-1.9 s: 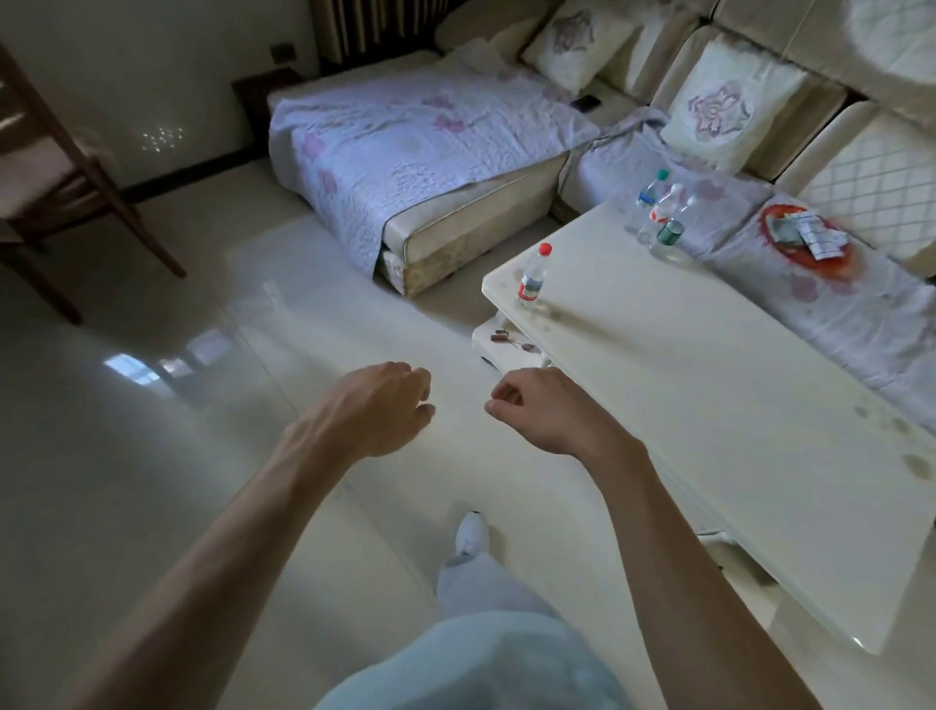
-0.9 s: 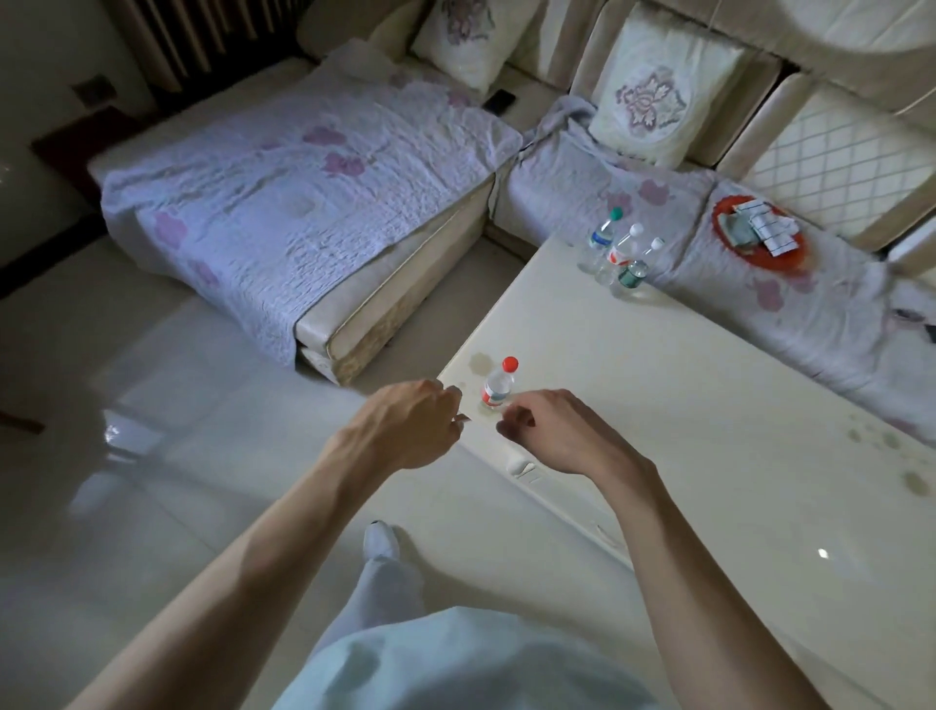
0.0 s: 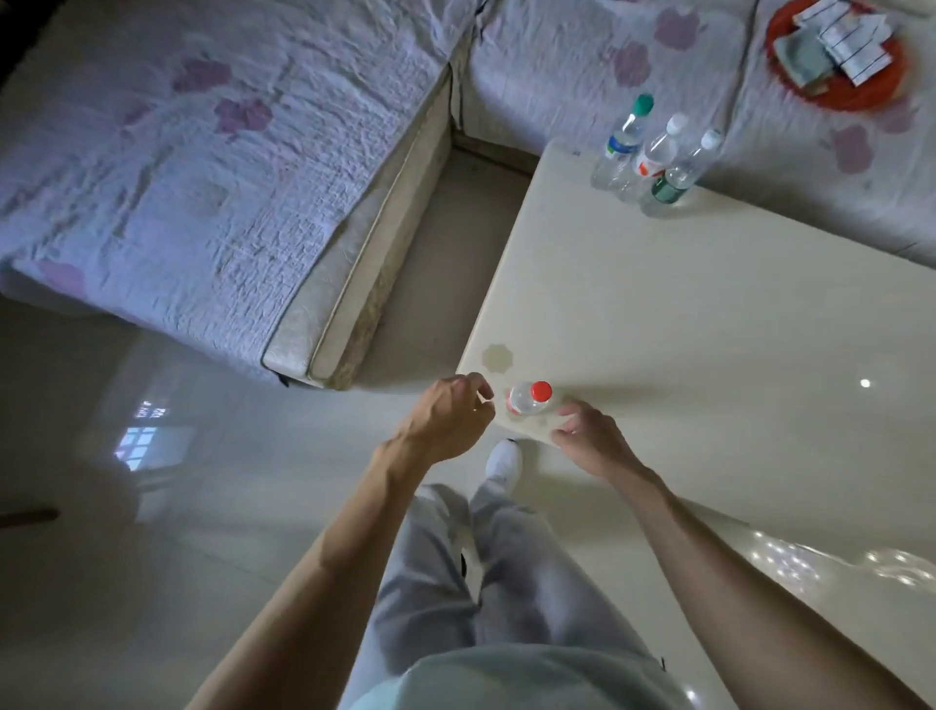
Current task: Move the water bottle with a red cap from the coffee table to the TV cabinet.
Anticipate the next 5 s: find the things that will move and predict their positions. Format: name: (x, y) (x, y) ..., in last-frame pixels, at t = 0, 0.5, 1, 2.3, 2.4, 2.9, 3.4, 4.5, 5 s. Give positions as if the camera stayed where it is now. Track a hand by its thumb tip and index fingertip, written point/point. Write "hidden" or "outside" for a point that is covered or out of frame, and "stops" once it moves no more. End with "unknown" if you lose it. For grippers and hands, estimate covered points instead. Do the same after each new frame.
red-capped water bottle: (528, 398) (528, 396) (532, 387) outside outside outside outside hidden hidden
left hand: (485, 401)/(487, 395) (476, 408)/(481, 407) (456, 379)/(465, 379) outside outside outside outside unknown
right hand: (557, 436)/(560, 416) (507, 406)/(539, 379) (508, 389)/(551, 362) outside outside unknown

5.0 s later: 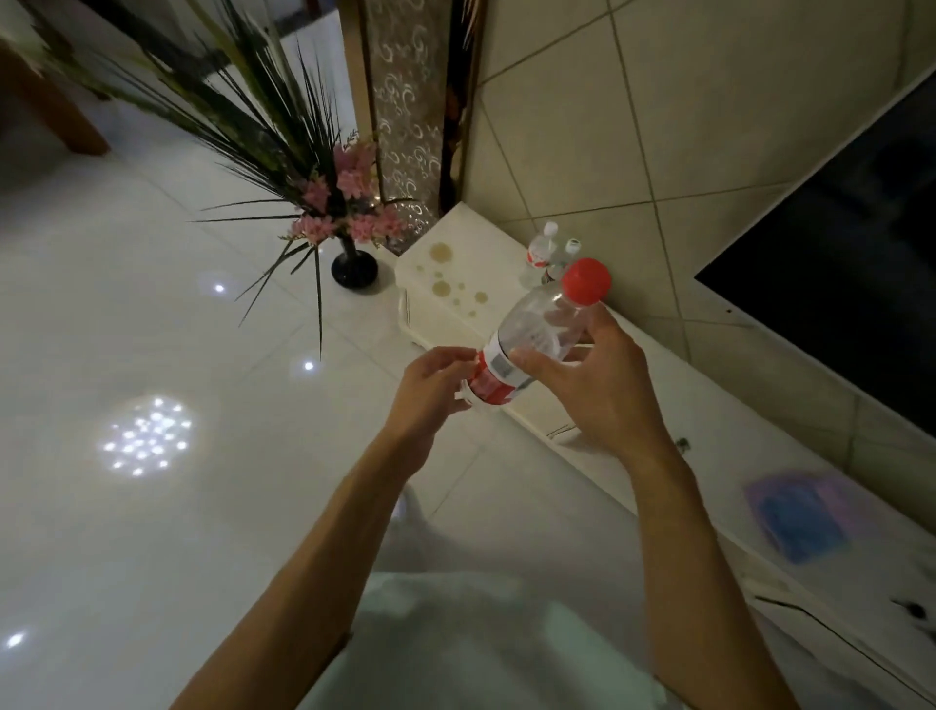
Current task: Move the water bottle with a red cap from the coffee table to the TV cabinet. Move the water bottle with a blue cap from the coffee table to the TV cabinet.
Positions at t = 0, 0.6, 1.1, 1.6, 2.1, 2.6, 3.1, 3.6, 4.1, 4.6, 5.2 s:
red-capped water bottle: (532, 337) (521, 261) (561, 205) (535, 277) (526, 280) (529, 272) (527, 272) (527, 272) (527, 272) hidden hidden
left hand: (470, 367)/(477, 356) (470, 264)/(480, 266) (523, 207)/(525, 212) (514, 256)/(513, 271) (511, 268)/(520, 267) (509, 255)/(520, 257) (528, 189)/(534, 200) (626, 286)/(620, 295) (554, 623)/(558, 613) outside outside
right hand: (511, 349)/(552, 300) (506, 231)/(544, 216) (560, 171)/(582, 167) (529, 245)/(557, 253) (515, 259)/(542, 263) (520, 261)/(543, 264) (595, 247)/(599, 250) (649, 347)/(641, 355) outside outside outside

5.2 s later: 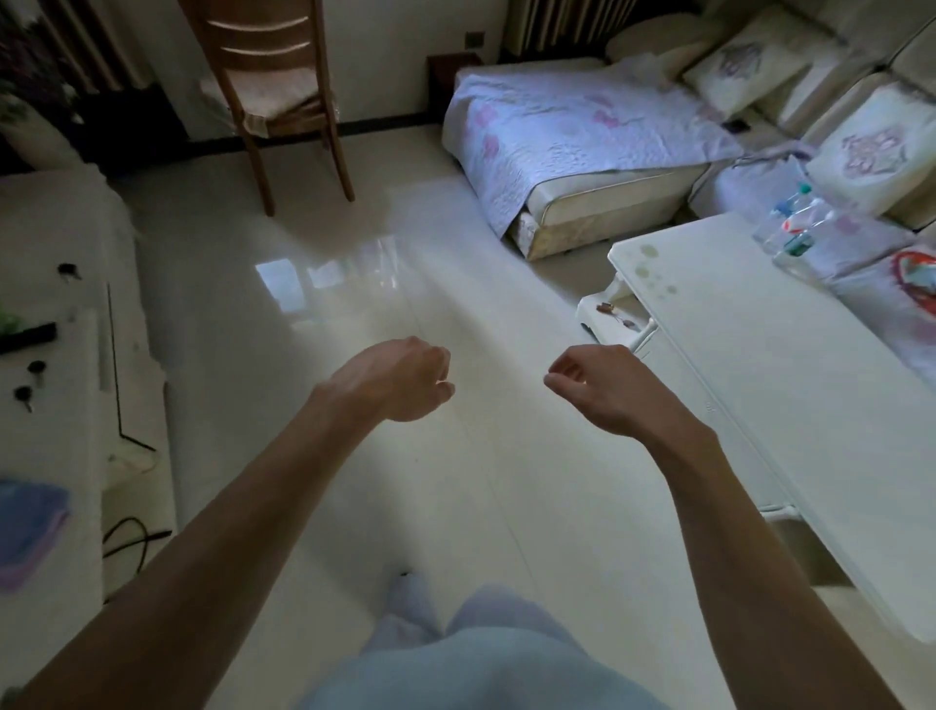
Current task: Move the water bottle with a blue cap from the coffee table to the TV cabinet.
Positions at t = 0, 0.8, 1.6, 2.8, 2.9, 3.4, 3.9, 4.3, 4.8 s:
left hand: (455, 376)/(441, 371) (604, 184)/(592, 186) (648, 84)/(636, 93) (716, 25)/(709, 34) (713, 18)/(705, 26) (723, 21)/(716, 31) (796, 35)/(788, 44) (828, 73)/(818, 83) (836, 113)/(826, 117)
right hand: (549, 375)/(550, 380) (662, 198)/(660, 213) (683, 103)/(688, 119) (738, 44)/(736, 55) (736, 39)/(735, 50) (748, 46)/(747, 57) (814, 63)/(811, 76) (832, 101)/(829, 111) (817, 154)/(831, 165)

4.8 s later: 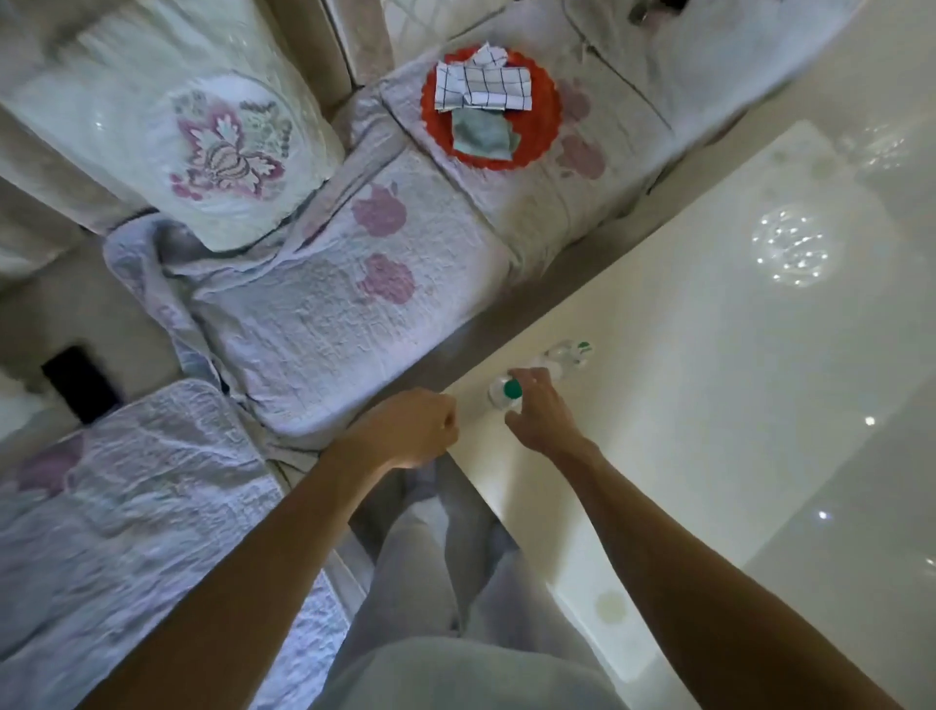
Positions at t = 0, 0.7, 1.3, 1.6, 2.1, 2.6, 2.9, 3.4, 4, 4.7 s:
teal-capped water bottle with blue label: (505, 391) (513, 422) (806, 615) outside outside outside outside outside outside outside
left hand: (453, 419)/(442, 427) (434, 422)/(426, 421) (780, 668)/(785, 588) outside outside outside outside outside outside outside
right hand: (510, 418)/(512, 375) (509, 429)/(520, 413) outside outside outside outside outside outside outside outside

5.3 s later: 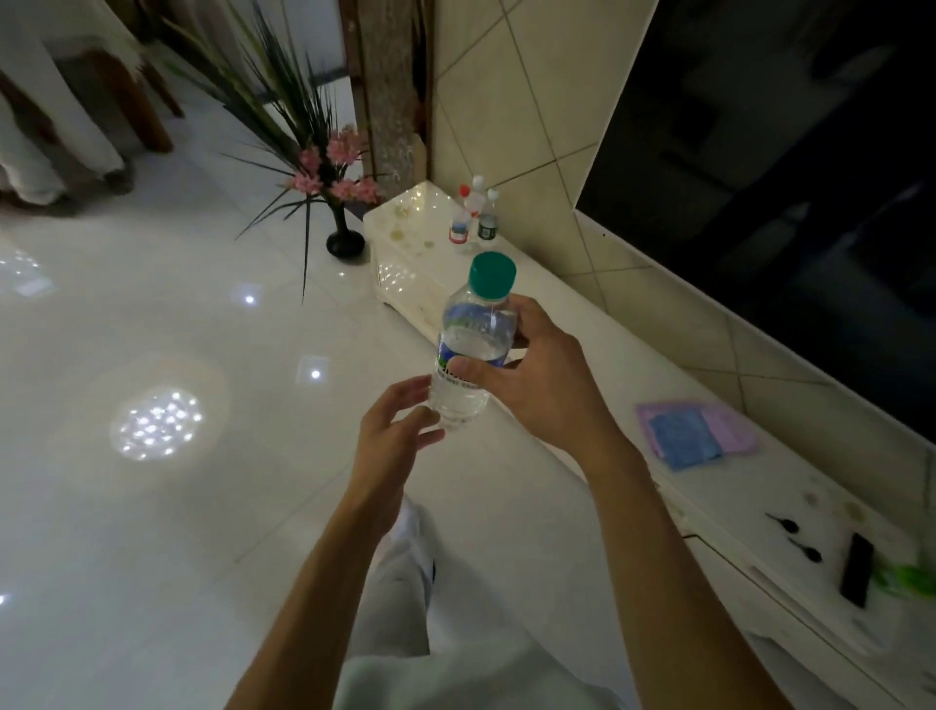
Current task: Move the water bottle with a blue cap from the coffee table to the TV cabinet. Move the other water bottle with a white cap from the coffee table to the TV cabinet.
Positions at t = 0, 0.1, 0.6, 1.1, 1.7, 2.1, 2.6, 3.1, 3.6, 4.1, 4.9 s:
teal-capped water bottle with blue label: (474, 341) (474, 285) (486, 171) (498, 106) (490, 174) (478, 212) (479, 220) (479, 219) (479, 219) (479, 219) hidden
left hand: (437, 408)/(436, 381) (443, 343)/(442, 324) (452, 223)/(458, 211) (471, 153)/(473, 152) (470, 194)/(473, 204) (462, 219)/(469, 226) (463, 223)/(470, 231) (461, 170)/(468, 176) (516, 145)/(519, 152) (485, 229)/(495, 237) (499, 508)/(516, 518)
right hand: (450, 358)/(483, 299) (453, 294)/(484, 248) (473, 163)/(496, 147) (489, 102)/(505, 86) (478, 164)/(501, 166) (465, 207)/(487, 203) (469, 217)/(490, 213) (508, 187)/(514, 189) (528, 177)/(531, 184) (495, 301)/(505, 319) (439, 614)/(433, 632)

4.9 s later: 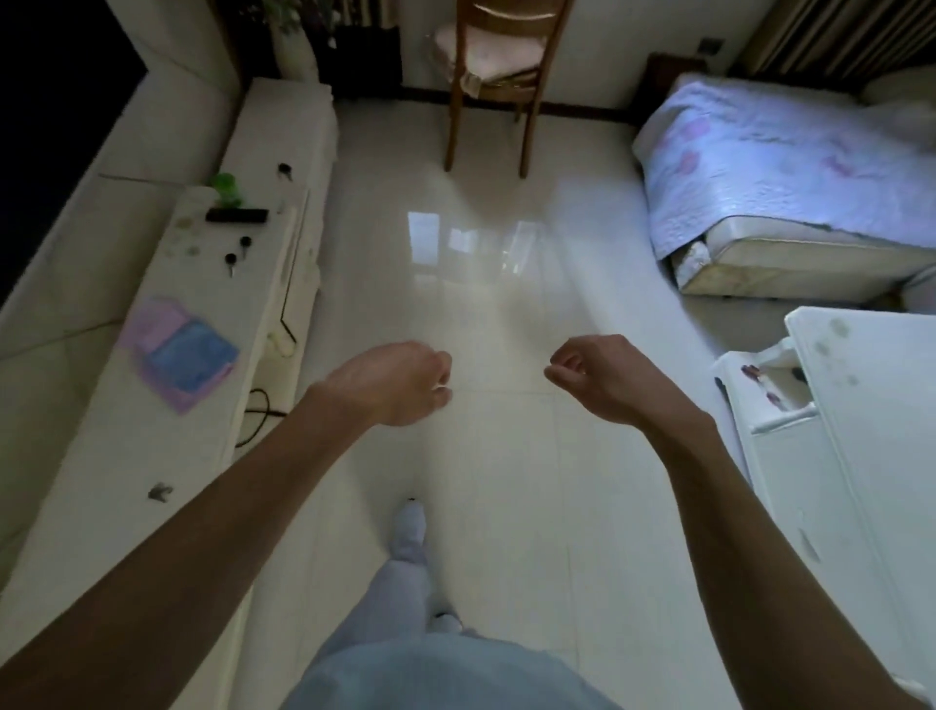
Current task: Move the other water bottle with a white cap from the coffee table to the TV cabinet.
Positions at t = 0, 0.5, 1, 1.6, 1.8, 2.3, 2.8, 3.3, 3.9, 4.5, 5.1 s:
left hand: (452, 385)/(441, 376) (610, 237)/(600, 236) (749, 180)/(735, 184) (811, 129)/(797, 134) (834, 96)/(823, 103) (897, 67)/(885, 75) outside outside outside outside outside
right hand: (548, 366)/(552, 370) (685, 257)/(685, 270) (794, 203)/(787, 223) (867, 133)/(863, 155) (894, 104)/(896, 127) outside outside outside outside outside outside

